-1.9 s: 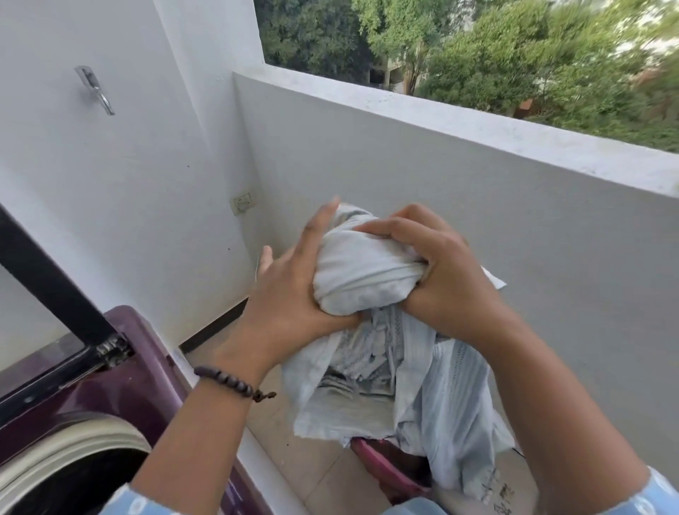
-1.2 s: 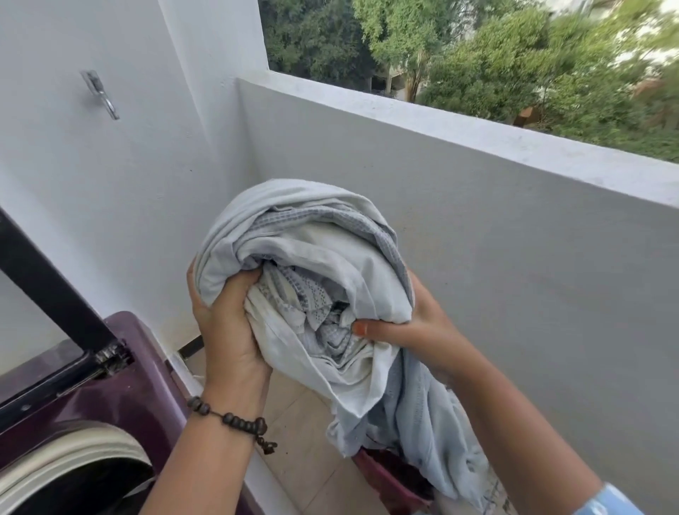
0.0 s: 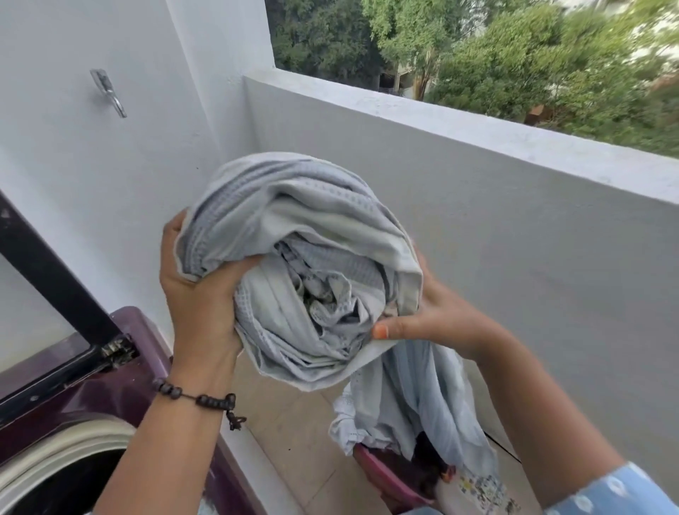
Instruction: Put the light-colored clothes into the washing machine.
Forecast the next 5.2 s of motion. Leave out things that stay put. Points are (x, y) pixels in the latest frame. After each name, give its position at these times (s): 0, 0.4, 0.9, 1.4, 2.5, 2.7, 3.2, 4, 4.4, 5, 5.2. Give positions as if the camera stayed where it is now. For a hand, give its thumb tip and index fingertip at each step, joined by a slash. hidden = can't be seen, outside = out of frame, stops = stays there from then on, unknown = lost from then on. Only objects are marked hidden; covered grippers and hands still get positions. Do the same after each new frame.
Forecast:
pale blue-grey patterned sheet: (313, 285) (330, 274) (356, 330) (315, 287) (384, 339) (386, 338) (325, 280) (338, 274) (367, 279) (394, 352) (399, 368)
left hand: (269, 249)/(221, 210) (280, 269)/(261, 233) (343, 347)/(309, 227) (239, 248)/(205, 218) (380, 322)/(359, 233) (357, 280)/(329, 235) (244, 206)/(215, 179) (236, 224)/(211, 199) (295, 234)/(260, 208) (367, 370)/(350, 215) (376, 321)/(359, 264)
right hand: (368, 338)/(384, 229) (380, 271)/(384, 211) (360, 278)/(340, 238) (403, 336)/(423, 220) (391, 302)/(379, 239) (389, 306)/(393, 212) (399, 315)/(402, 249) (424, 295)/(422, 233) (408, 317)/(413, 269) (405, 305)/(376, 253) (406, 304)/(378, 252)

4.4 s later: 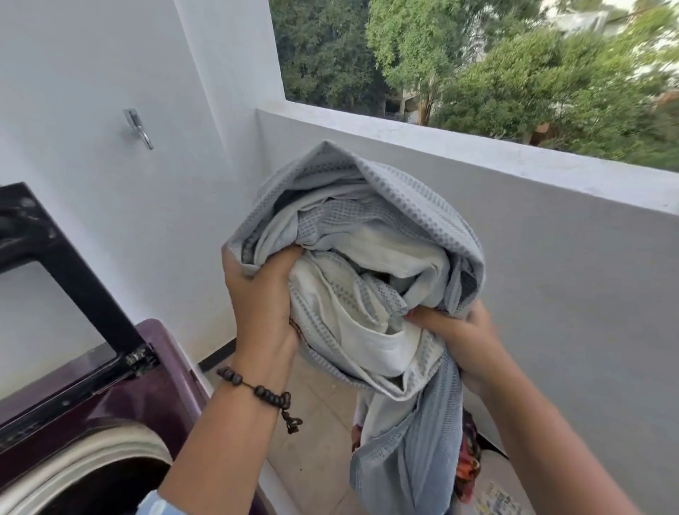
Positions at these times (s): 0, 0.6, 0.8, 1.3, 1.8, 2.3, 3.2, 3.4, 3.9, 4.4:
pale blue-grey patterned sheet: (366, 287) (390, 349) (396, 366) (361, 318) (383, 327) (384, 334) (369, 294) (391, 295) (423, 311) (378, 293)
left hand: (301, 247)/(270, 225) (366, 368)/(348, 229) (374, 323)/(359, 273) (315, 267)/(290, 249) (320, 345)/(294, 272) (367, 299)/(351, 263) (352, 268)/(305, 237) (374, 312)/(327, 248) (429, 280)/(390, 226) (406, 243)/(367, 214)
right hand: (404, 320)/(409, 277) (401, 309)/(372, 262) (401, 308)/(374, 261) (447, 363)/(427, 273) (439, 295)/(435, 252) (383, 291)/(368, 247) (411, 285)/(420, 239) (437, 271)/(459, 213) (440, 268)/(422, 186) (454, 299)/(422, 212)

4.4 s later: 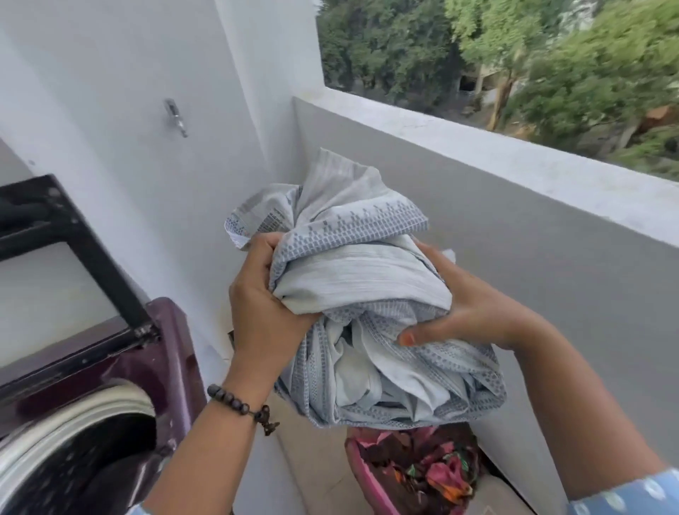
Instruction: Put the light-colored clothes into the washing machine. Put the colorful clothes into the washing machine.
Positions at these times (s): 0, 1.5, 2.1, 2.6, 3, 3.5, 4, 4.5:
pale blue-grey patterned sheet: (366, 308) outside outside outside outside outside outside hidden
left hand: (339, 284)/(306, 247) outside outside outside/(66, 498) (76, 504)/(53, 444) (163, 421)/(139, 365) (332, 418)/(325, 362) (411, 459)/(415, 414)
right hand: (401, 345)/(392, 241) outside/(48, 486) outside outside/(89, 505) (80, 511)/(76, 447) (157, 421)/(169, 364) (336, 424)/(355, 380) (430, 487)/(447, 454)

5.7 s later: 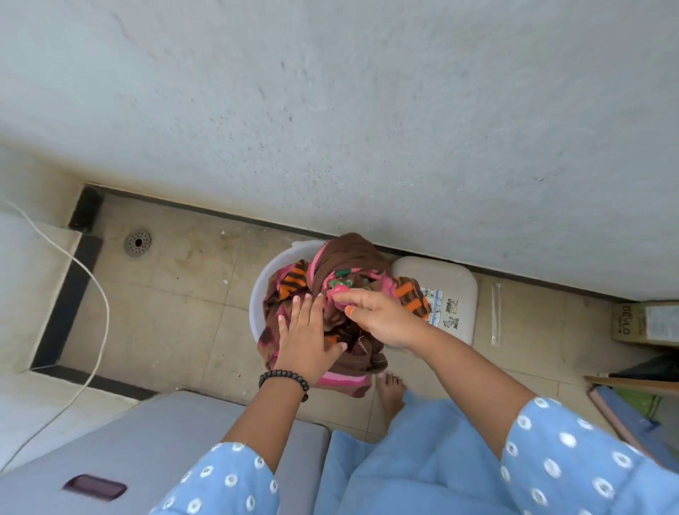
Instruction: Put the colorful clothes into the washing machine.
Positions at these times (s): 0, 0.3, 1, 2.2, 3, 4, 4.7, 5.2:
brown and pink floral blanket: (337, 308) (323, 330) (260, 465) hidden outside hidden hidden hidden
left hand: (344, 337)/(316, 290) (303, 348)/(295, 312) (6, 374)/outside unknown
right hand: (346, 308)/(333, 294) (305, 340)/(274, 334) outside unknown

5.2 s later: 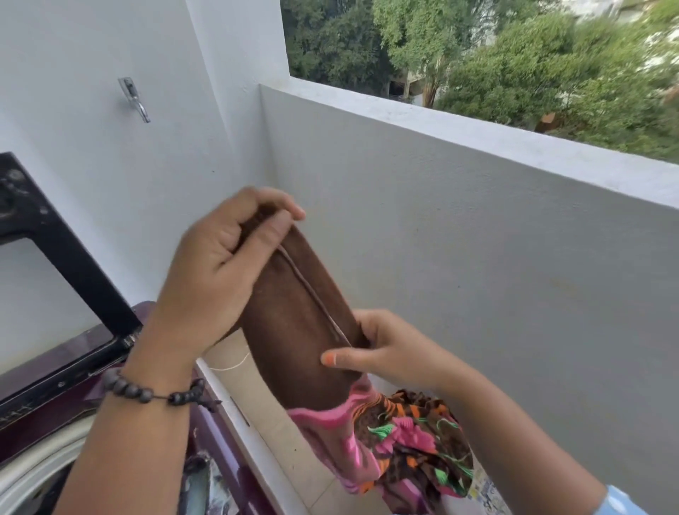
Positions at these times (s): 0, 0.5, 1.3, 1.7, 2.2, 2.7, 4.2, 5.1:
brown and pink floral blanket: (345, 409) (365, 396) (422, 349) (445, 384) (474, 330) (482, 266) (467, 303) (416, 263)
left hand: (289, 213)/(306, 216) (183, 202)/(205, 202) (322, 288)/(319, 292) (457, 284)/(432, 222) (457, 232)/(478, 206) (424, 86)/(450, 49) (475, 244)/(446, 200) (370, 54)/(355, 82)
right hand: (324, 359)/(316, 348) (395, 333)/(395, 344) (485, 220)/(478, 218) (425, 281)/(415, 274) (467, 258)/(473, 259) (495, 272)/(499, 281) (458, 210)/(438, 210) (483, 254)/(478, 259)

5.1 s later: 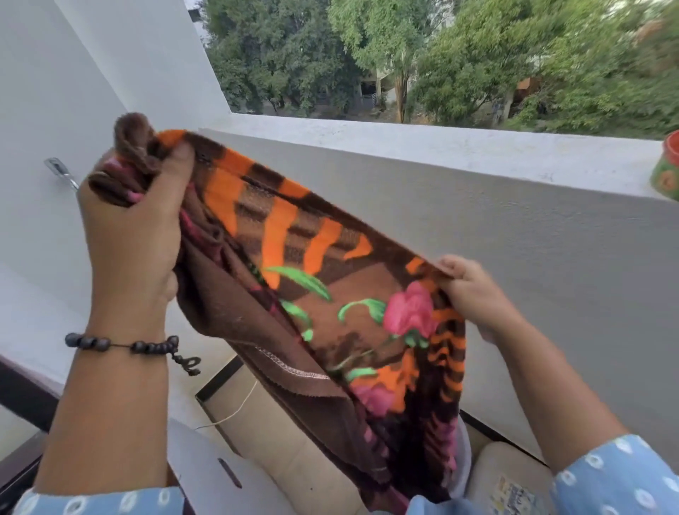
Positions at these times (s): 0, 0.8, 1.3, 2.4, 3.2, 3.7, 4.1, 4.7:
brown and pink floral blanket: (329, 324) (379, 385) (307, 328) (320, 323) (350, 356) (348, 345) (339, 349) (373, 249)
left hand: (178, 134)/(176, 164) (385, 307)/(380, 278) (172, 159)/(179, 171) (123, 159)/(115, 169) (325, 257)/(303, 244) (332, 273)/(324, 257) (350, 271)/(339, 243) (340, 224)/(311, 156)
right hand: (426, 280)/(421, 288) (366, 269)/(370, 264) (390, 342)/(394, 353) (439, 291)/(449, 303) (388, 294)/(381, 278) (401, 251)/(388, 244) (330, 273)/(337, 180) (363, 254)/(349, 211)

